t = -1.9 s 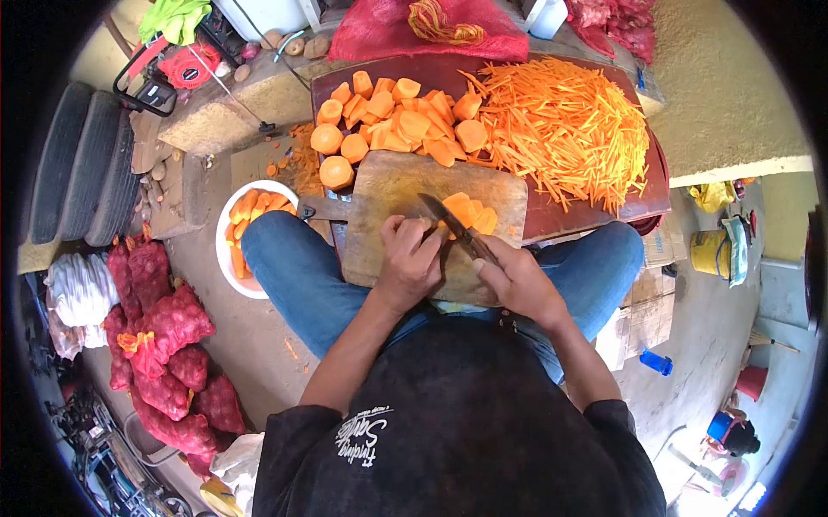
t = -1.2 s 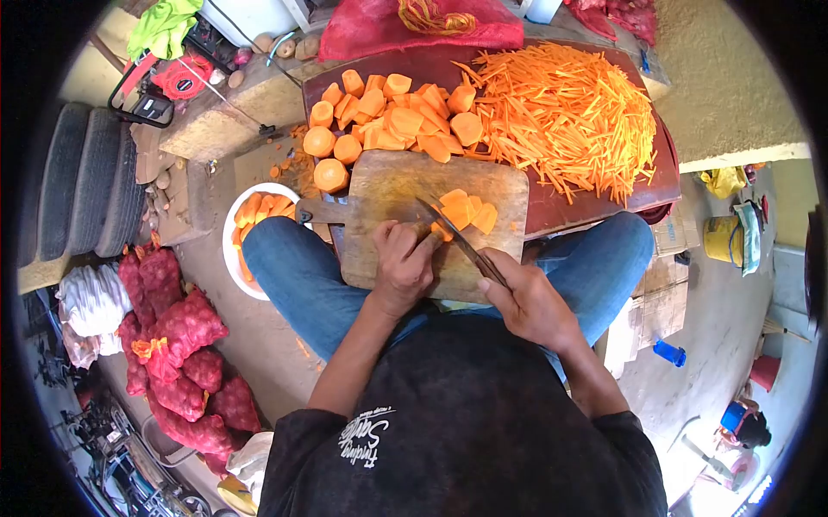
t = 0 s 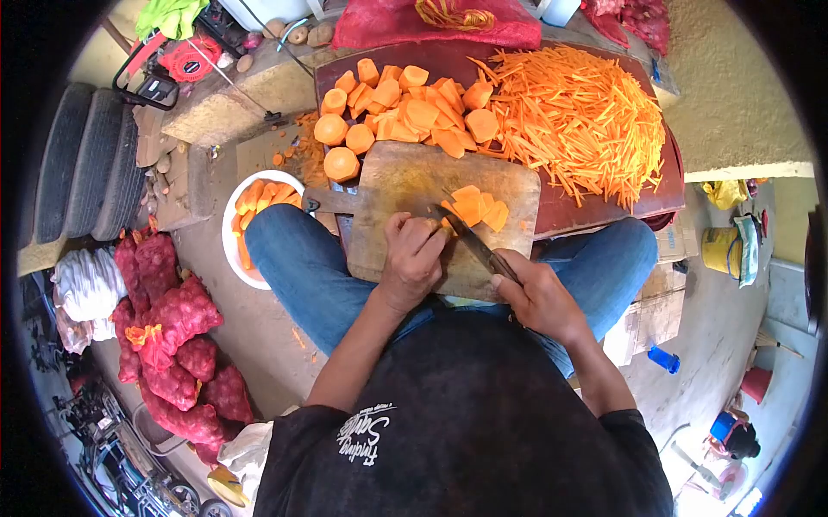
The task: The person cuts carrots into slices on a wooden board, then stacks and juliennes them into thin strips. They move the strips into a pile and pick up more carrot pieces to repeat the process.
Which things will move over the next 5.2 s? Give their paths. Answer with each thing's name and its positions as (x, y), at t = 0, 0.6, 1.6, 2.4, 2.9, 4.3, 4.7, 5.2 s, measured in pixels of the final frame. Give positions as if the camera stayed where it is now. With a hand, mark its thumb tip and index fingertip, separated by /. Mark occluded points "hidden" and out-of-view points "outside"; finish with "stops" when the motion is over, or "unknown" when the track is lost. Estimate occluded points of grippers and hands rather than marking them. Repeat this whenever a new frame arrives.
dark-bladed kitchen knife: (476, 246) (468, 247) (475, 254) (531, 249) (478, 213) (465, 176) (501, 231) (496, 237)
bunch of carrot slices: (477, 208) (477, 208) (477, 208) (477, 208) (436, 155) (392, 149) stops
small carrot chunk: hidden hidden hidden hidden hidden (408, 222) (452, 205) (446, 204)
left hand: (436, 247)/(446, 232) (444, 248)/(448, 235) (439, 246)/(447, 233) (460, 239)/(465, 214) (431, 189)/(441, 162) (425, 234)/(416, 204) (445, 216)/(453, 198) (445, 218)/(448, 203)
right hand: (498, 281)/(493, 257) (485, 288)/(488, 263) (488, 288)/(492, 270) (543, 264)/(532, 270) (487, 214)/(479, 224) (472, 199)/(463, 193) (513, 269)/(508, 249) (514, 278)/(511, 257)

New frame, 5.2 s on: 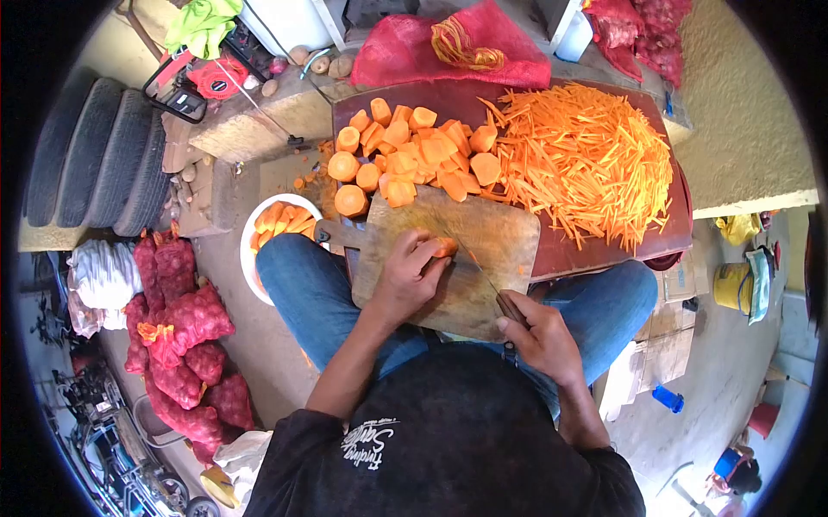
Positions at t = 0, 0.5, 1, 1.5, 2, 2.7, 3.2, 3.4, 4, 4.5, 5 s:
dark-bladed kitchen knife: (488, 280) (481, 288) (467, 266) (466, 273) (464, 274) (464, 273) (462, 272) (464, 270) (472, 276) (463, 275) (465, 272)
left hand: (443, 260)/(445, 246) (444, 261)/(447, 246) (436, 264)/(442, 248) (434, 264)/(442, 249) (438, 266)/(442, 251) (433, 266)/(438, 253) (430, 268)/(438, 252) (428, 269)/(437, 253) (438, 264)/(441, 253) stops
right hand: (502, 320)/(501, 300) (498, 332)/(501, 299) (482, 301)/(486, 281) (481, 312)/(485, 289) (482, 316)/(485, 290) (480, 314)/(482, 289) (478, 307)/(477, 280) (478, 304)/(478, 275) (487, 313)/(490, 297) (479, 314)/(478, 290) (477, 300)/(480, 282)

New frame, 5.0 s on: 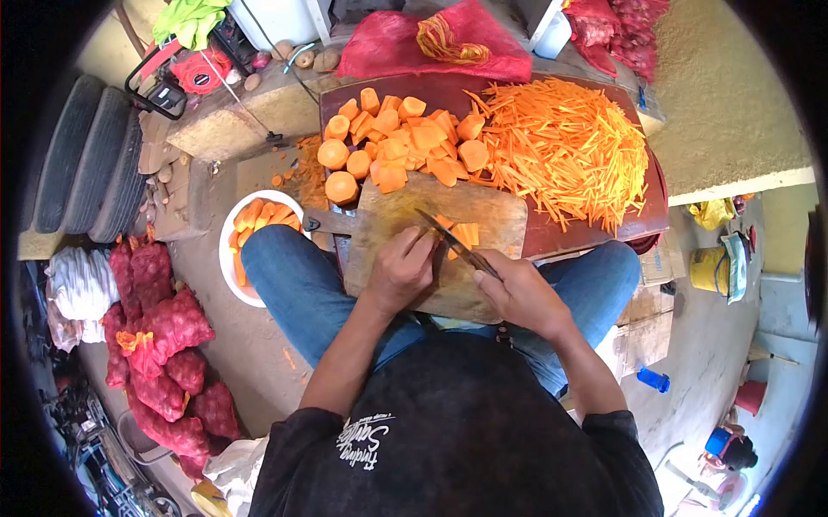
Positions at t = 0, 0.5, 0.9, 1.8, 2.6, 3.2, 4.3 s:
dark-bladed kitchen knife: (462, 251) (458, 249) (456, 252) (485, 268) (483, 242) (462, 181) (475, 247)
left hand: (431, 248)/(435, 235) (433, 248)/(432, 237) (426, 252)/(430, 243) (452, 250)/(447, 209) (399, 177)/(402, 153) (395, 191)/(391, 171) (427, 207)/(424, 193)
right hand: (475, 278)/(477, 261) (477, 288)/(473, 260) (470, 282)/(470, 260) (501, 279)/(487, 286) (503, 266)/(496, 274) (483, 209)/(480, 194) (475, 263)/(476, 255)

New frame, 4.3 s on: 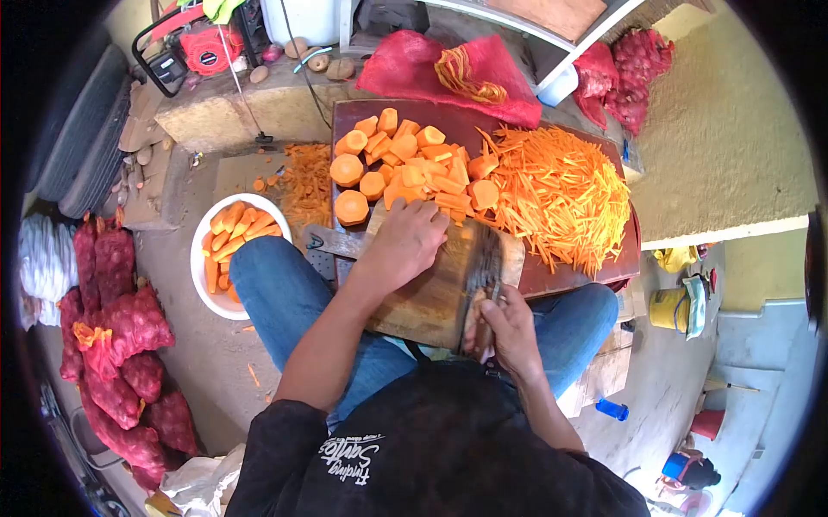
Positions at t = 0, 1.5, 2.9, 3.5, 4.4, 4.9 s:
dark-bladed kitchen knife: (484, 284) (508, 231) (501, 241) (506, 288) (491, 296) (489, 308)
flat carrot piece: hidden hidden hidden (448, 280) (441, 267) (433, 273)
left hand: (440, 241)/(440, 226) (446, 215)/(448, 199) (436, 217)/(446, 205) (437, 293)/(450, 282) (440, 278)/(433, 264) (428, 289)/(424, 274)
right hand: (485, 300)/(482, 291) (519, 256)/(510, 242) (507, 261)/(499, 243) (522, 316)/(511, 301) (507, 321)/(493, 308) (502, 340)/(494, 322)

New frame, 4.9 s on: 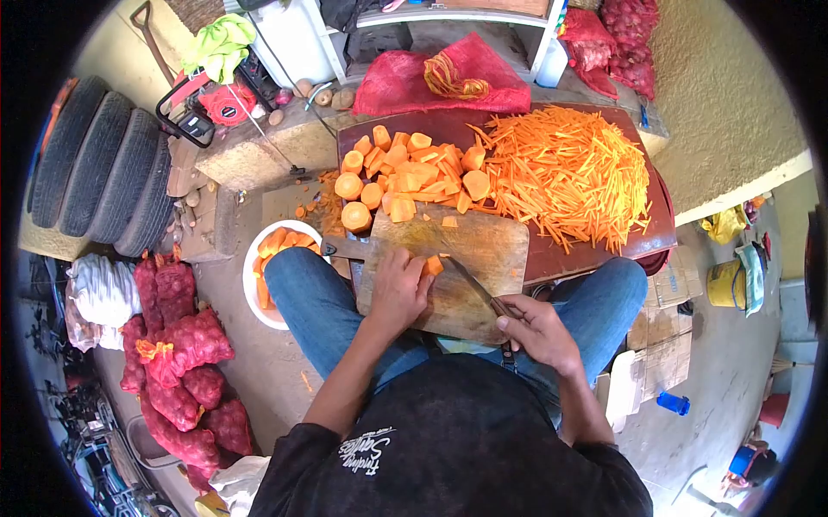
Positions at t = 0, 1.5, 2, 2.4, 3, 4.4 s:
dark-bladed kitchen knife: (483, 291) (483, 307) (491, 306) (481, 305) (482, 305) (464, 306)
flat carrot piece: (432, 265) (436, 286) stops
left hand: (430, 280)/(423, 266) (439, 304)/(427, 282) (434, 299)/(426, 277) (441, 292)/(433, 269) (439, 286)/(432, 271) (436, 285)/(433, 277)
right hand: (498, 322)/(492, 306) (507, 329)/(503, 333) (520, 324)/(512, 332) (508, 323)/(499, 325) (505, 329)/(496, 324) (481, 337)/(481, 325)

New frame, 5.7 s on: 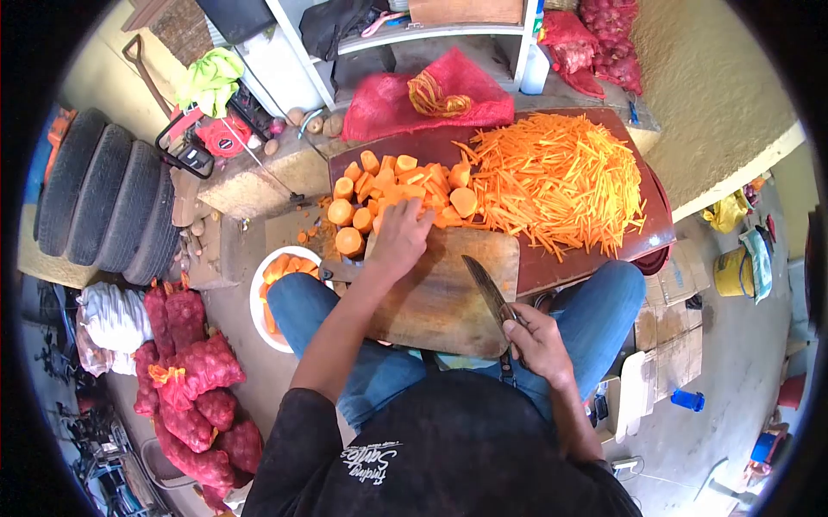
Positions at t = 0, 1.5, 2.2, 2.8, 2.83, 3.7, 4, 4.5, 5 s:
dark-bladed kitchen knife: (492, 296) (473, 286) (472, 305) (467, 309) (468, 309) (471, 292) (481, 298) (472, 313) (469, 310)
thick carrot wedge: hidden (430, 251) (441, 288) (441, 285) (441, 284) (413, 254) (441, 279) (451, 285) (451, 287)
left hand: (418, 229)/(429, 213) (431, 260)/(428, 246) (440, 305)/(434, 287) (443, 305)/(438, 287) (443, 304)/(438, 286) (416, 270)/(411, 255) (443, 296)/(440, 282) (451, 309)/(452, 292) (447, 310)/(452, 292)
right hand: (504, 325)/(498, 312) (485, 308)/(476, 295) (490, 329)/(484, 310) (486, 339)/(483, 312) (486, 338)/(484, 311) (487, 330)/(488, 301) (494, 332)/(497, 304) (490, 353)/(494, 320) (484, 346)/(485, 318)

